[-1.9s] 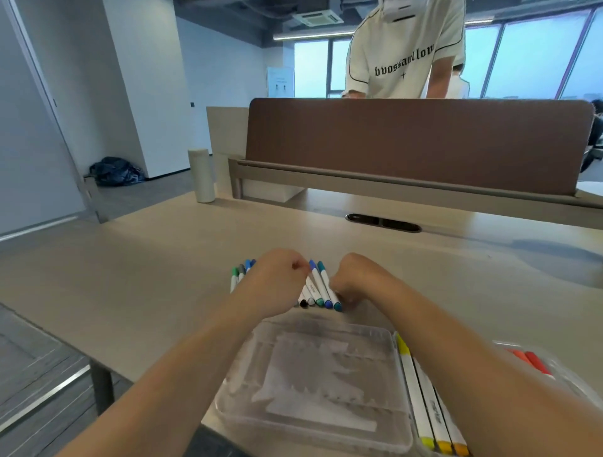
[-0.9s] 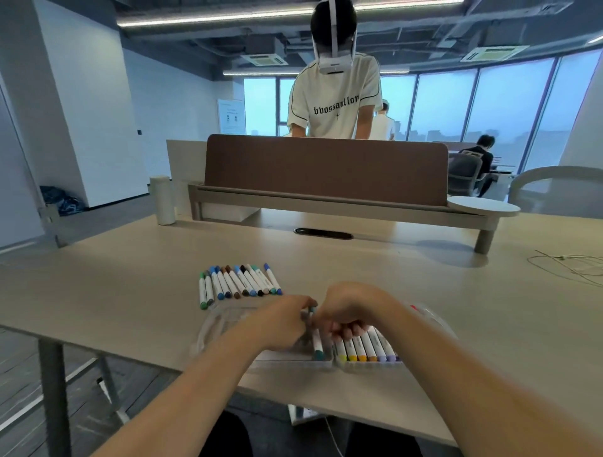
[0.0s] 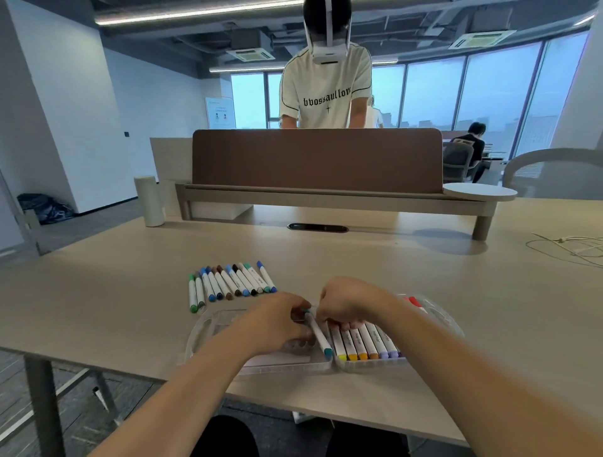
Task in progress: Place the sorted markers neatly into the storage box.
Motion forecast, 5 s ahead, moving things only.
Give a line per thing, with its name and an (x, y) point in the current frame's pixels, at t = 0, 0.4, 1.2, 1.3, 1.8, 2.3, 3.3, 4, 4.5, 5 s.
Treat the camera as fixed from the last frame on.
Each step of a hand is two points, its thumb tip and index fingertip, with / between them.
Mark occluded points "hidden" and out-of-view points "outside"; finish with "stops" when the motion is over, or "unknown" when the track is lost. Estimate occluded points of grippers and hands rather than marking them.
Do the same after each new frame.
teal green marker: (255, 278) (255, 278) (255, 278) (255, 278) (255, 278) (255, 278) (305, 316) (314, 340) stops
left hand: (312, 328)/(311, 301) (309, 322)/(301, 294) (329, 349)/(323, 319) (330, 350)/(324, 317) (249, 270)/(256, 271) (231, 256)/(239, 260) (289, 294)/(295, 282) (320, 342)/(322, 317) (245, 280)/(251, 286) (164, 274)/(172, 277)
right hand: (324, 316)/(332, 326) (308, 313)/(322, 322) (319, 327)/(336, 329) (318, 327)/(336, 328) (278, 288)/(291, 294) (262, 269)/(264, 269) (302, 303)/(312, 317) (311, 320)/(327, 325) (256, 295)/(270, 298) (191, 287)/(195, 287)

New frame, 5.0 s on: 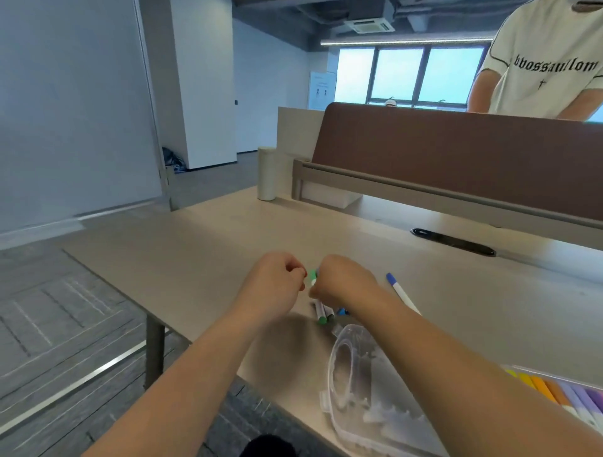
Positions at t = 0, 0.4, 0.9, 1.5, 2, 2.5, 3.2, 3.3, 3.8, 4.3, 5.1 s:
green marker: (318, 300) (318, 296) (466, 380) (503, 446) (491, 437) (482, 430) stops
royal blue marker: (403, 295) (403, 295) (403, 295) (403, 295) (403, 295) (403, 295) (417, 303) (426, 312) (482, 408) (474, 431) (473, 428)
left hand: (297, 270)/(307, 278) (289, 275)/(296, 283) (419, 332)/(424, 329) (515, 425)/(486, 405) outside/(492, 405) (441, 335)/(423, 336) (400, 284)/(402, 295) (407, 292)/(409, 299) (451, 363)/(465, 337) (499, 431)/(470, 400) (421, 339)/(417, 335)
right hand: (317, 290)/(323, 292) (313, 284)/(320, 287) (447, 353)/(466, 381) (495, 401)/(535, 441) (491, 411)/(536, 436) (446, 352)/(475, 367) (410, 301)/(423, 307) (421, 304)/(436, 319) (479, 392)/(507, 429) (466, 394)/(517, 421) (433, 350)/(454, 359)

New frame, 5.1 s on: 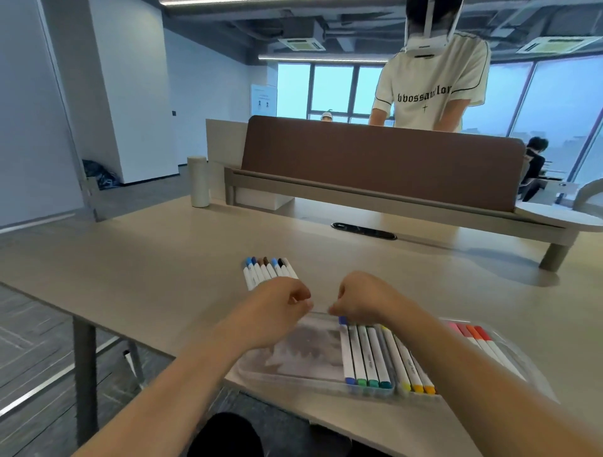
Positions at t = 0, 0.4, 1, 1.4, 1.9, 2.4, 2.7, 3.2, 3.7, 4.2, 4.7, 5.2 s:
bright blue marker: (253, 273) (253, 273) (252, 275) (267, 278) (337, 338) (336, 348) (335, 351) stops
left hand: (310, 298)/(311, 297) (241, 260)/(246, 265) (232, 257)/(237, 262) (246, 263)/(251, 269) (321, 313)/(332, 304) (347, 355)/(342, 325) (348, 360)/(341, 324) (289, 268)/(294, 275) (254, 246)/(265, 255) (256, 249)/(266, 256) (260, 255)/(265, 266) (253, 255)/(260, 265)
right hand: (326, 309)/(342, 313) (275, 279)/(279, 280) (257, 269)/(257, 270) (265, 276)/(270, 276) (339, 325)/(349, 340) (337, 334)/(362, 348) (337, 338)/(360, 348) (307, 295)/(321, 301) (293, 272)/(291, 272) (289, 270)/(287, 271) (287, 274)/(290, 274) (286, 275)/(287, 276)

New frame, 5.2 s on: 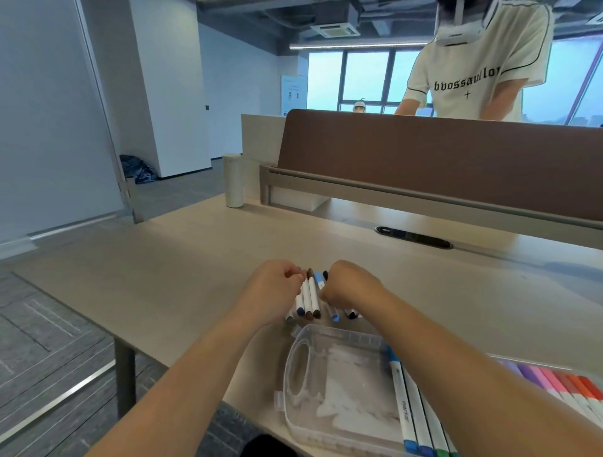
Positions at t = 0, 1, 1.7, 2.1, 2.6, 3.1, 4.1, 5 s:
navy marker: (300, 301) (302, 288) (390, 398) stops
light blue marker: (327, 297) (326, 302) (326, 302) (326, 302) (326, 302) (326, 302) (375, 366) (373, 397)
left hand: (298, 273)/(305, 284) (277, 277)/(286, 282) (367, 374)/(384, 367) (399, 411)/(395, 382) (406, 421)/(397, 388) (319, 289)/(320, 304) (350, 335)/(361, 333) (386, 406)/(383, 376)
right hand: (332, 293)/(334, 295) (296, 280)/(303, 281) (374, 370)/(408, 401) (387, 380)/(419, 405) (383, 383)/(419, 402) (341, 303)/(350, 305) (374, 356)/(384, 371) (379, 373)/(409, 393)

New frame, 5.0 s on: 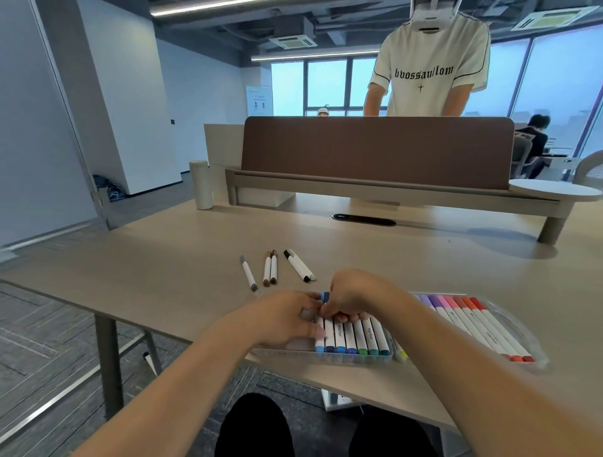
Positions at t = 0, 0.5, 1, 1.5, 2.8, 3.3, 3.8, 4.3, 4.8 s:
dark brown marker: (274, 267) (274, 267) (268, 264) (280, 266) (312, 330) stops
light brown marker: (267, 269) (267, 269) (267, 269) (267, 269) (267, 269) (267, 269) (276, 266) (299, 324) (302, 330)
left hand: (327, 331)/(327, 315) (280, 273)/(285, 276) (255, 249)/(260, 256) (260, 258)/(265, 260) (317, 326)/(322, 303) (248, 253)/(251, 262) (255, 257)/(259, 265) (282, 299)/(299, 297) (308, 328)/(314, 306)
right hand: (322, 311)/(340, 317) (297, 283)/(310, 285) (281, 266)/(278, 266) (279, 268)/(286, 272) (310, 315)/(329, 317) (268, 263)/(276, 273) (272, 264)/(278, 274) (296, 304)/(309, 322) (305, 314)/(321, 319)

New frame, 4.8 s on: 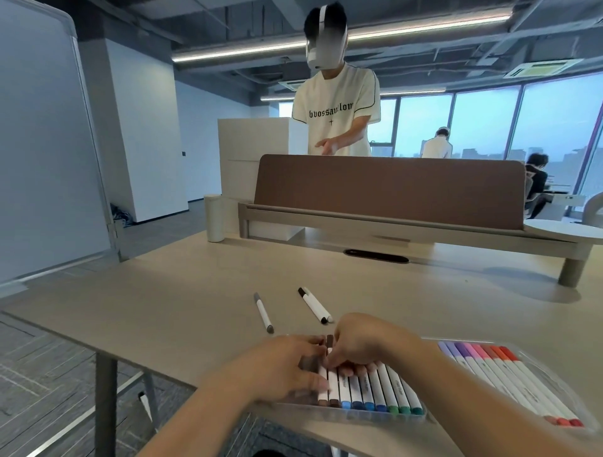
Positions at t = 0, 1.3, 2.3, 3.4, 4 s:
gray marker: (263, 313) (283, 311) (312, 383) (312, 375) (312, 375)
left hand: (332, 379)/(336, 352) (261, 301)/(266, 305) (326, 395)/(331, 359) (296, 294)/(300, 304) (296, 294)/(302, 300)
right hand: (327, 362)/(346, 369) (284, 308)/(293, 315) (310, 362)/(331, 376) (324, 301)/(327, 300) (314, 297)/(324, 299)

